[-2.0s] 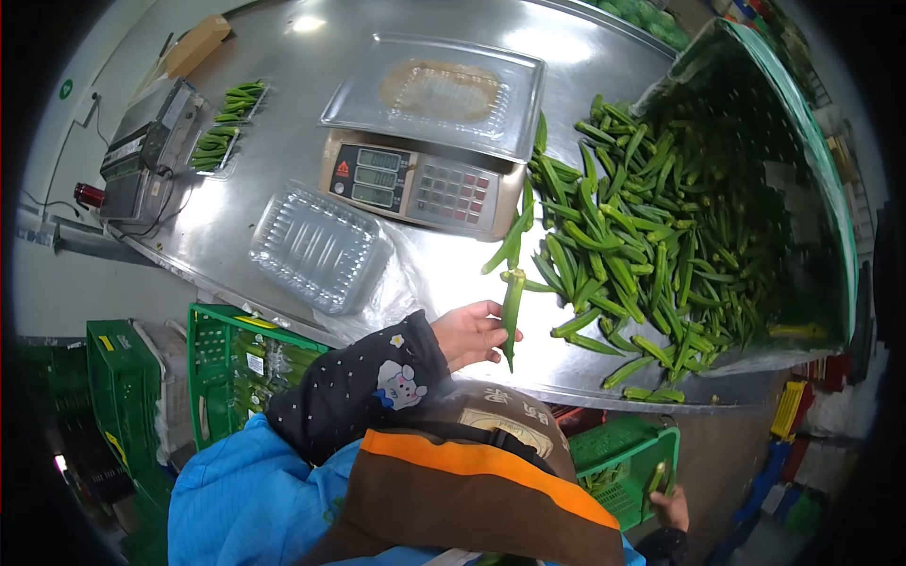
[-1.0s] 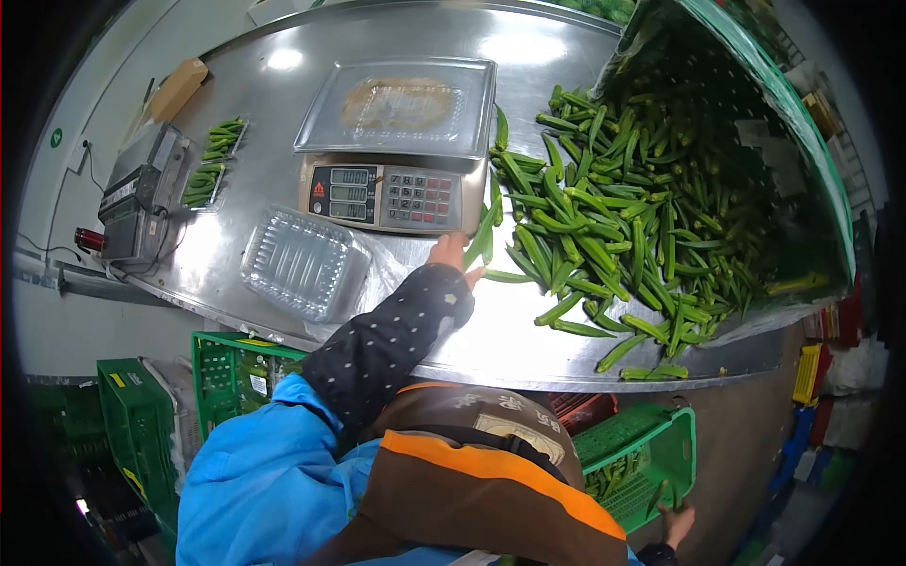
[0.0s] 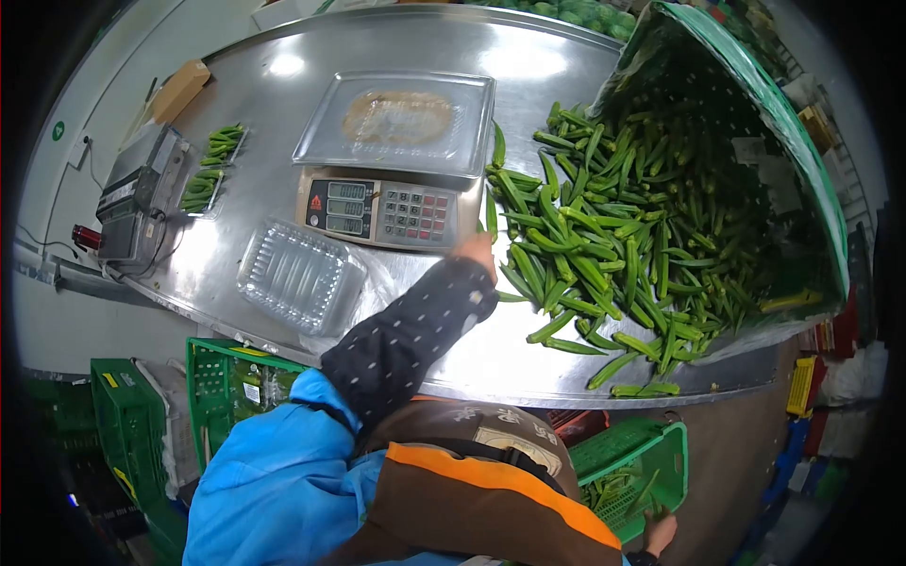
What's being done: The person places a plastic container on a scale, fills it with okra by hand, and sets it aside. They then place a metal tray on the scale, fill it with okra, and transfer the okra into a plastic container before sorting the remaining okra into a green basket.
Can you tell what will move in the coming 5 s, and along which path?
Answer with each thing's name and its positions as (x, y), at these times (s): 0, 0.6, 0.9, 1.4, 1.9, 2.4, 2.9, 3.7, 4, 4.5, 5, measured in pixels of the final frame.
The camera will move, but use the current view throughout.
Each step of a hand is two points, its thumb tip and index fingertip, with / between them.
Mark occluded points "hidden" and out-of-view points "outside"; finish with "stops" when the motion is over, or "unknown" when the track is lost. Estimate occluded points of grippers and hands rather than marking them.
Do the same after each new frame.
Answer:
cluster of okra pods: (555, 233) (582, 246) (582, 266) (582, 285) (578, 285) (578, 285) (578, 285) hidden hidden hidden hidden
long okra pod: hidden hidden hidden (546, 307) (539, 302) (539, 302) (539, 302) (520, 336) (517, 315) (487, 296) (491, 312)
handful of okra pods: hidden hidden hidden hidden (581, 297) (592, 359) (595, 371) (568, 344) (560, 348) (567, 354) (582, 343)
left hand: (492, 259)/(487, 238) (525, 258)/(550, 219) (541, 279)/(581, 263) (487, 344)/(527, 318) (473, 338)/(486, 329) (524, 341)/(525, 324) (493, 339)/(495, 270) (471, 352)/(472, 335) (464, 318)/(462, 318) (442, 320)/(440, 331) (465, 342)/(456, 316)
right hand: (649, 506)/(657, 503) (620, 299)/(628, 270) (597, 309)/(601, 275) (600, 384)/(595, 355) (597, 309)/(598, 291) (594, 357)/(586, 342) (598, 368)/(583, 344) (557, 349)/(569, 326) (545, 354)/(563, 344) (564, 354)/(565, 340) (578, 347)/(581, 324)

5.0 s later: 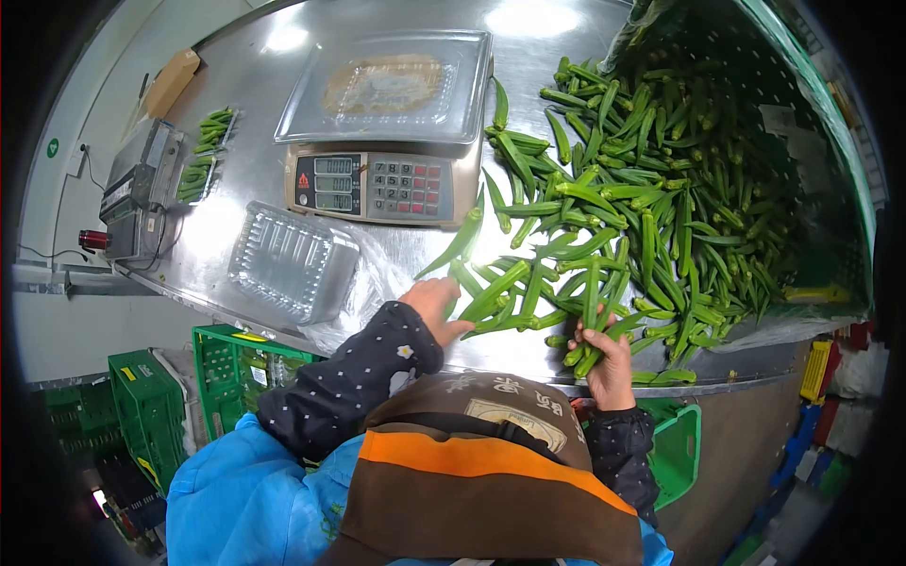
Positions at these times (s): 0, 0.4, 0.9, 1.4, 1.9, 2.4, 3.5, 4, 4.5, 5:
long okra pod: (493, 291) (493, 291) (495, 287) (500, 311) (677, 477) hidden hidden hidden hidden hidden
handful of okra pods: (593, 328) (571, 316) (588, 300) (587, 315) (585, 331) stops
curved okra pod: (457, 243) (457, 243) (457, 243) (457, 243) (462, 236) (464, 224) (474, 288) (471, 277) (603, 425) hidden
left hand: (464, 326)/(453, 298) (450, 293)/(443, 280) (469, 321)/(489, 312) (516, 335)/(522, 318) (436, 259)/(437, 248) (452, 249)/(449, 221) (474, 302)/(477, 293) (454, 288)/(475, 297) (554, 380)/(553, 362) (502, 336)/(506, 310)
right hand: (587, 335)/(592, 308) (545, 333)/(547, 325) (586, 311)/(608, 293) (523, 336)/(525, 298) (674, 490)/(677, 485) (638, 392)/(639, 386) (567, 307)/(572, 298) (677, 523)/(686, 515) (614, 441)/(615, 419) (582, 354)/(612, 338)

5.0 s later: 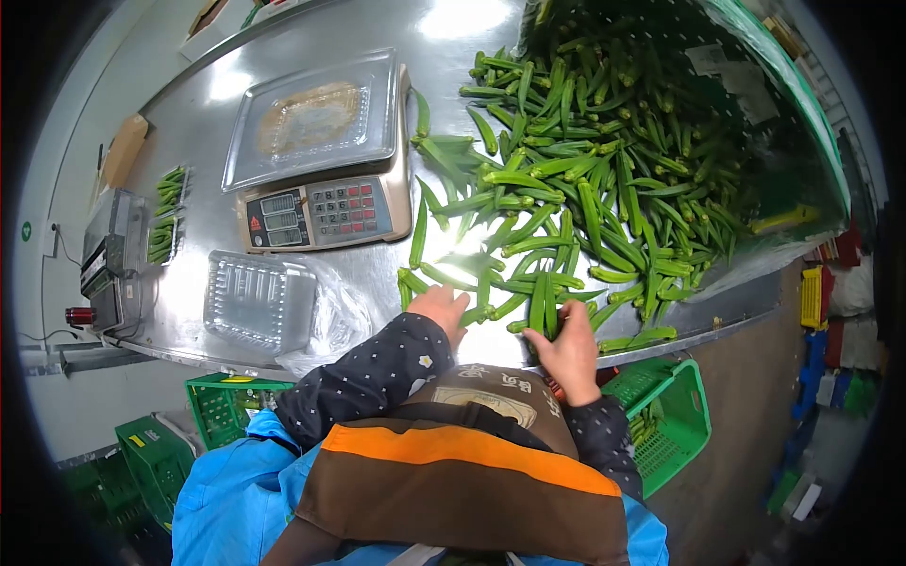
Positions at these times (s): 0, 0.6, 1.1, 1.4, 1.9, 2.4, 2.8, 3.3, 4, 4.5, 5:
small bunch of okra: (450, 308) (447, 310) (428, 303) (414, 280) hidden hidden hidden hidden hidden hidden hidden
handful of okra pods: hidden hidden (493, 321) (647, 350) hidden hidden hidden hidden hidden hidden hidden
okra pod: hidden hidden hidden hidden (467, 287) (434, 287) hidden hidden hidden hidden hidden
pair of okra pods: hidden hidden hidden hidden (626, 296) (664, 349) (700, 331) hidden hidden hidden hidden
small bunch of okra: hidden hidden hidden hidden hidden hidden (529, 230) (466, 274) hidden hidden hidden
handful of okra pods: hidden hidden hidden hidden hidden hidden hidden (573, 217) (630, 307) (544, 251) (716, 449)
small bunch of okra: hidden hidden hidden hidden hidden hidden hidden hidden (466, 174) (414, 276) hidden
left hand: (461, 331)/(459, 305) (458, 298)/(464, 286) (449, 293)/(450, 282) (440, 294)/(436, 276) (482, 314)/(477, 297) (453, 303)/(449, 292) (527, 286)/(543, 257) (472, 278)/(468, 266) (472, 201)/(456, 181) (449, 285)/(446, 278) (476, 220)/(484, 198)
right hand: (543, 333)/(569, 310) (567, 303)/(577, 285) (519, 317)/(501, 306) (634, 375)/(646, 348) (611, 307)/(631, 291) (660, 384)/(665, 361) (678, 341)/(687, 325) (581, 239)/(593, 225) (628, 317)/(635, 289) (528, 263)/(526, 244) (701, 442)/(710, 434)

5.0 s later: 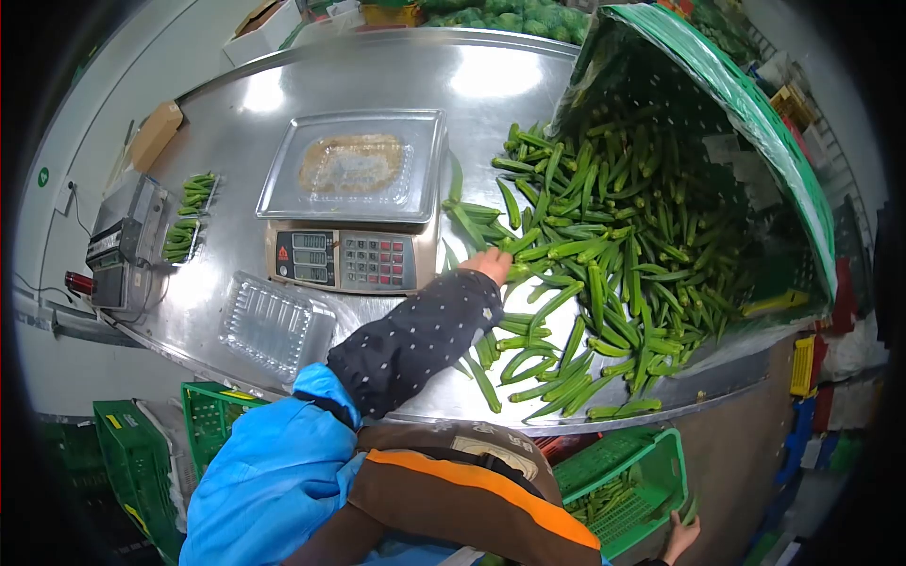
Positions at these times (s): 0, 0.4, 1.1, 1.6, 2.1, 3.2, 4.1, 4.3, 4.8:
small bunch of okra: (517, 266) (446, 283) (436, 287) (530, 337) hidden hidden hidden hidden hidden
handful of okra pods: hidden (543, 278) (469, 242) (565, 334) hidden hidden hidden hidden hidden
small bunch of okra: hidden hidden hidden hidden (498, 232) (526, 247) (561, 264) (541, 298) (518, 308)
left hand: (494, 291)/(504, 271) (455, 304)/(447, 283) (462, 300)/(449, 297) (530, 352)/(530, 324) (495, 256)/(491, 238) (535, 269)/(525, 260) (523, 293)/(549, 262) (496, 327)/(533, 291) (487, 336)/(519, 305)
right hand: (675, 502)/(685, 496) (535, 296)/(552, 280) (467, 259)/(484, 243) (544, 354)/(554, 340) (660, 507)/(664, 504) (604, 422)/(613, 414) (566, 349)/(579, 327) (569, 246)/(571, 239) (526, 269)/(546, 252)

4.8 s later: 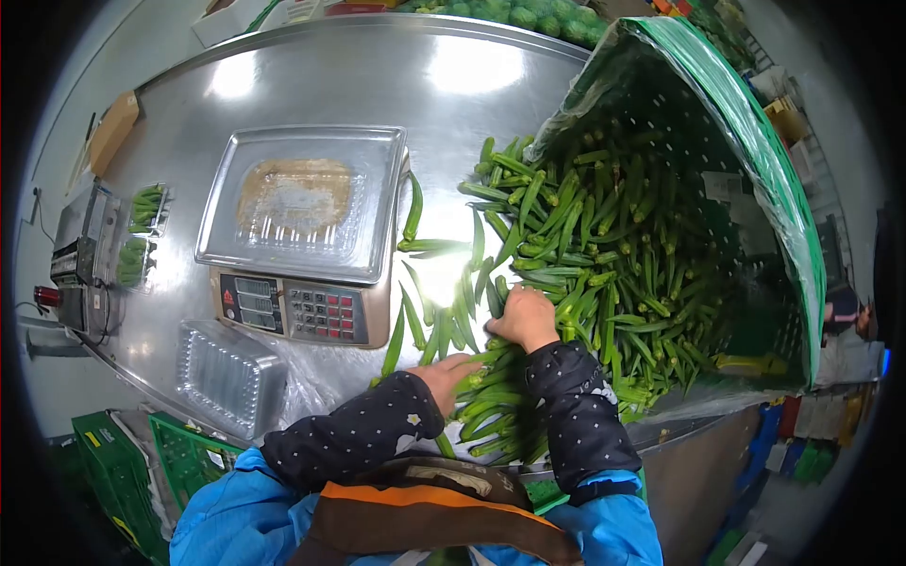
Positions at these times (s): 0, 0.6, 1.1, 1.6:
small bunch of okra: (478, 371) (418, 378) (421, 382) (409, 394)
handful of dark okra pods: (497, 296) (482, 270) (473, 272) (548, 318)
left hand: (445, 398)/(479, 368) (424, 389)/(434, 365) (428, 390)/(436, 372) (421, 401)/(429, 389)
right hand: (491, 319)/(515, 299) (484, 287)/(503, 265) (472, 292)/(498, 264) (539, 357)/(556, 312)

